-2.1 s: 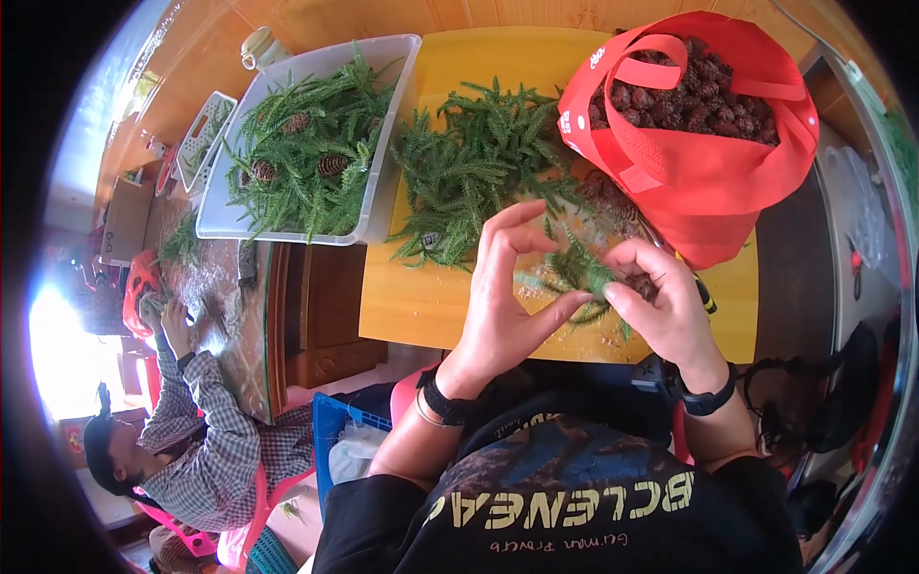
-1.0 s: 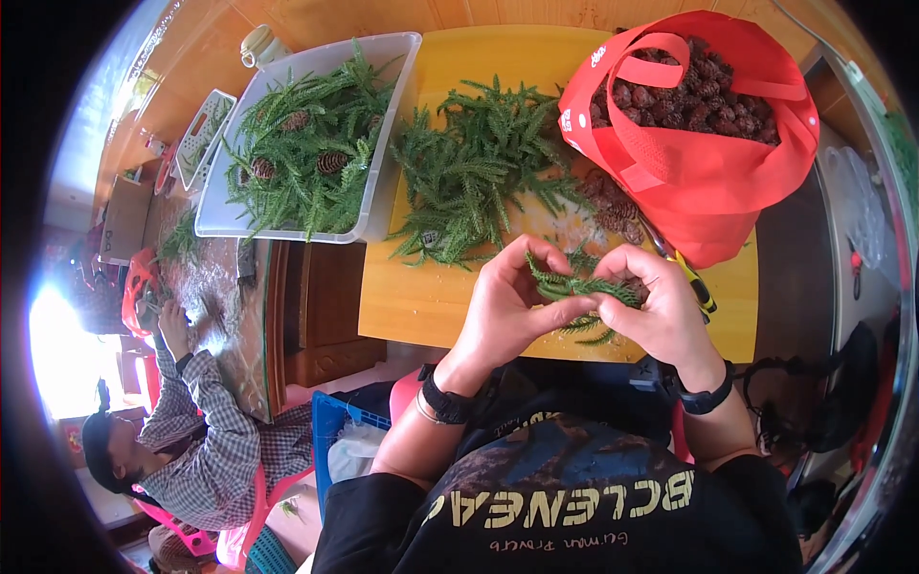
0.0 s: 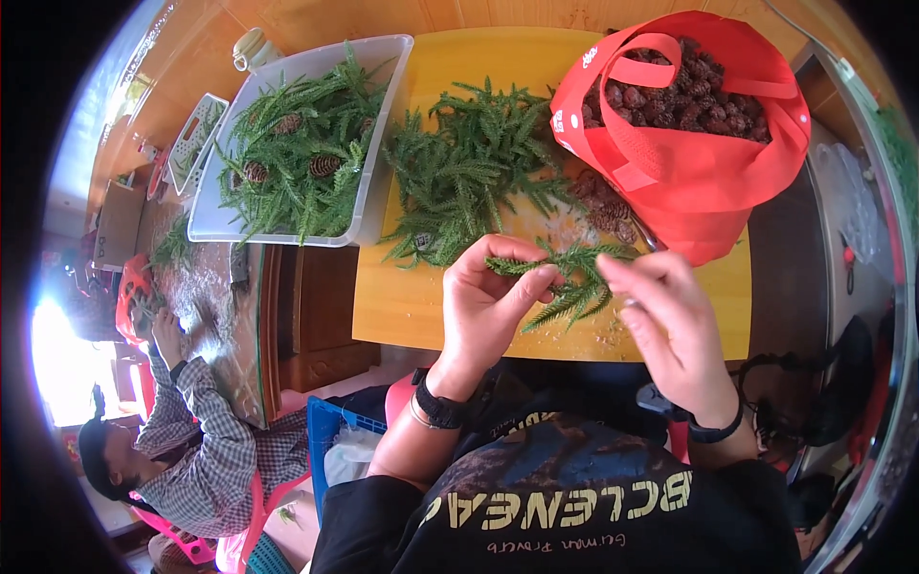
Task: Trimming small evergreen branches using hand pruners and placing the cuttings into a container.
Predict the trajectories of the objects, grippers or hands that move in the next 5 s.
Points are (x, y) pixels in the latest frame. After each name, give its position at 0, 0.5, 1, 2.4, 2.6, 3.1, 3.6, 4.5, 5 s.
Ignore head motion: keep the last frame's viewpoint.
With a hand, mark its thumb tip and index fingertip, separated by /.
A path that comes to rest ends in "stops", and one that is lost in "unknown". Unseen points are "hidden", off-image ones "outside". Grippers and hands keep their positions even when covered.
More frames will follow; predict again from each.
evergreen sprig bundle with pine cone: (566, 276) (570, 277) (574, 274) (569, 287) (569, 289) (579, 300) (582, 309) (582, 310) (584, 300)
left hand: (545, 268)/(536, 257) (553, 275)/(542, 261) (564, 280)/(554, 267) (552, 285)/(547, 269) (552, 288)/(547, 273) (565, 307)/(561, 292) (567, 327)/(569, 306) (572, 316)/(571, 298) (571, 303)/(569, 288)
right hand: (634, 310)/(612, 264) (586, 312)/(604, 280) (584, 300)/(609, 237) (596, 301)/(607, 249) (594, 306)/(606, 251) (597, 294)/(597, 256) (590, 324)/(601, 301) (599, 315)/(607, 303) (599, 297)/(596, 281)

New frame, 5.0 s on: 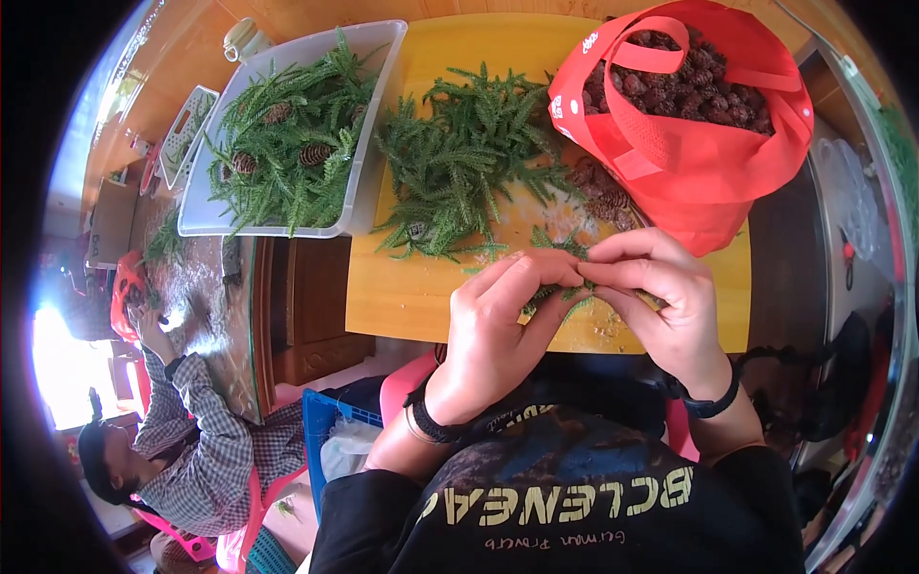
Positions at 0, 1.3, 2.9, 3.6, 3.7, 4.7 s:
evergreen sprig bundle with pine cone: (583, 293) (588, 303) (598, 309) (589, 323) (591, 322) (566, 353)
yellow and black pliers: (673, 262) (673, 262) (673, 262) (673, 262) (673, 262) (699, 302)
left hand: (570, 296)/(568, 281) (574, 310)/(574, 294) (581, 325)/(579, 309) (582, 314)/(571, 297) (581, 312)/(568, 294) (555, 318)/(550, 303)
right hand: (599, 290)/(596, 274) (609, 308)/(613, 287) (614, 294)/(619, 286) (667, 298)/(676, 262) (675, 294)/(690, 254) (712, 344)/(729, 333)

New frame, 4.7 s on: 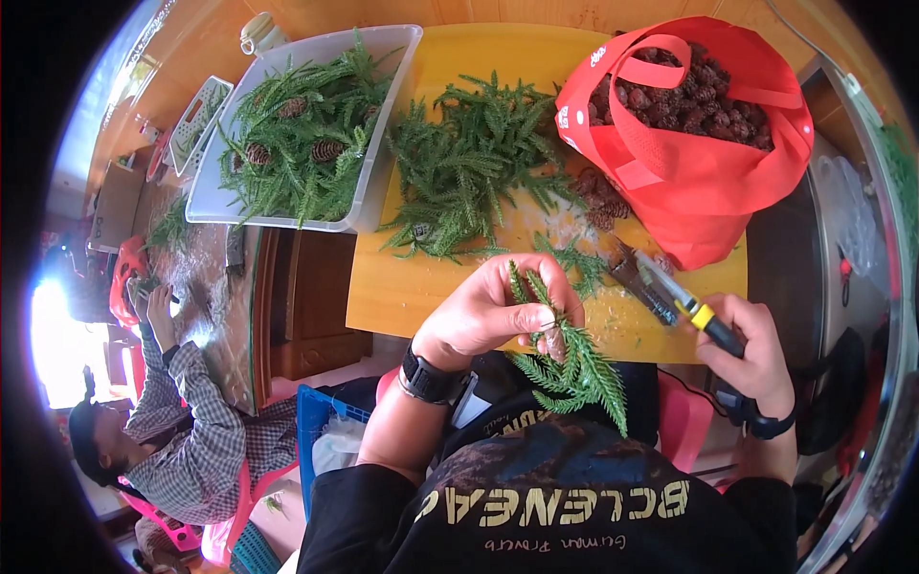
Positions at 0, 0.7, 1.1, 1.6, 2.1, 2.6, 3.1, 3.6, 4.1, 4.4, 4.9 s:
evergreen sprig bundle with pine cone: (564, 353) (563, 361) (563, 367) (577, 307) (541, 238) (570, 273) (567, 340) (570, 315) (570, 345) (570, 352) (570, 293)
yellow and black pliers: (695, 311) (649, 323) (650, 323) (665, 302) (649, 291) (686, 295) (654, 311) (662, 303) (654, 317) (654, 312) (660, 294)
left hand: (555, 317)/(551, 305) (558, 321)/(554, 317) (556, 334)/(559, 318) (576, 288)/(563, 271) (562, 255)/(570, 246) (545, 264)/(532, 248) (541, 301)/(538, 281) (559, 294)/(544, 270) (554, 307)/(547, 284) (555, 311)/(550, 296) (566, 289)/(554, 272)
right hand: (707, 353)/(723, 343) (676, 348)/(693, 334) (678, 342)/(694, 332) (687, 329)/(705, 321) (677, 341)/(699, 330) (713, 353)/(733, 331) (686, 355)/(701, 334) (689, 332)/(713, 332) (674, 357)/(680, 339) (674, 344)/(686, 332) (687, 322)/(704, 318)

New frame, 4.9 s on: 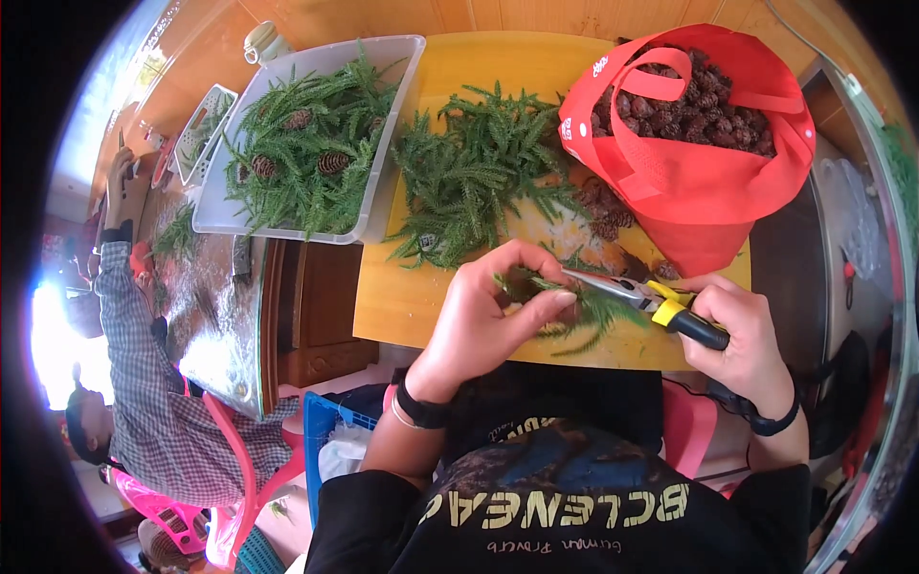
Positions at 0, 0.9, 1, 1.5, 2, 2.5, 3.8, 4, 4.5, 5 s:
evergreen sprig bundle with pine cone: (572, 306) (568, 350) (576, 362) (586, 363) (581, 374) (594, 353) (587, 387) (597, 340) (591, 382) (593, 368)
yellow and black pliers: (661, 306) (638, 272) (635, 263) stops
left hand: (567, 302)/(555, 285) (565, 325)/(557, 307) (573, 339)/(568, 321) (589, 349)/(583, 330) (586, 352)/(583, 332) (589, 346)/(583, 327) (595, 358)/(596, 346) (591, 343)/(590, 324) (598, 355)/(599, 343) (594, 349)/(592, 330)
right hand: (688, 332)/(705, 327) (669, 298)/(677, 282) (643, 323)/(646, 293) (608, 346)/(617, 333) (617, 345)/(615, 313) (625, 334)/(633, 317) (639, 347)/(645, 336) (643, 327)/(652, 317) (639, 358)/(647, 333) (640, 339)/(650, 314)

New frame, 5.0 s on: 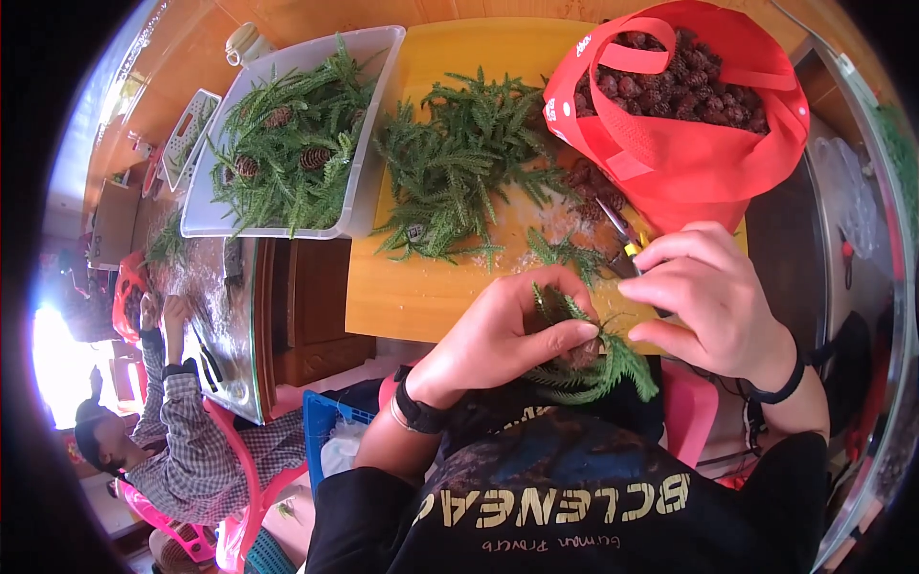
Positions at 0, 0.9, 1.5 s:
evergreen sprig bundle with pine cone: (589, 354) (585, 362) (593, 330)
right hand: (636, 323)/(646, 296) (639, 319)/(644, 306) (642, 305)/(650, 281)

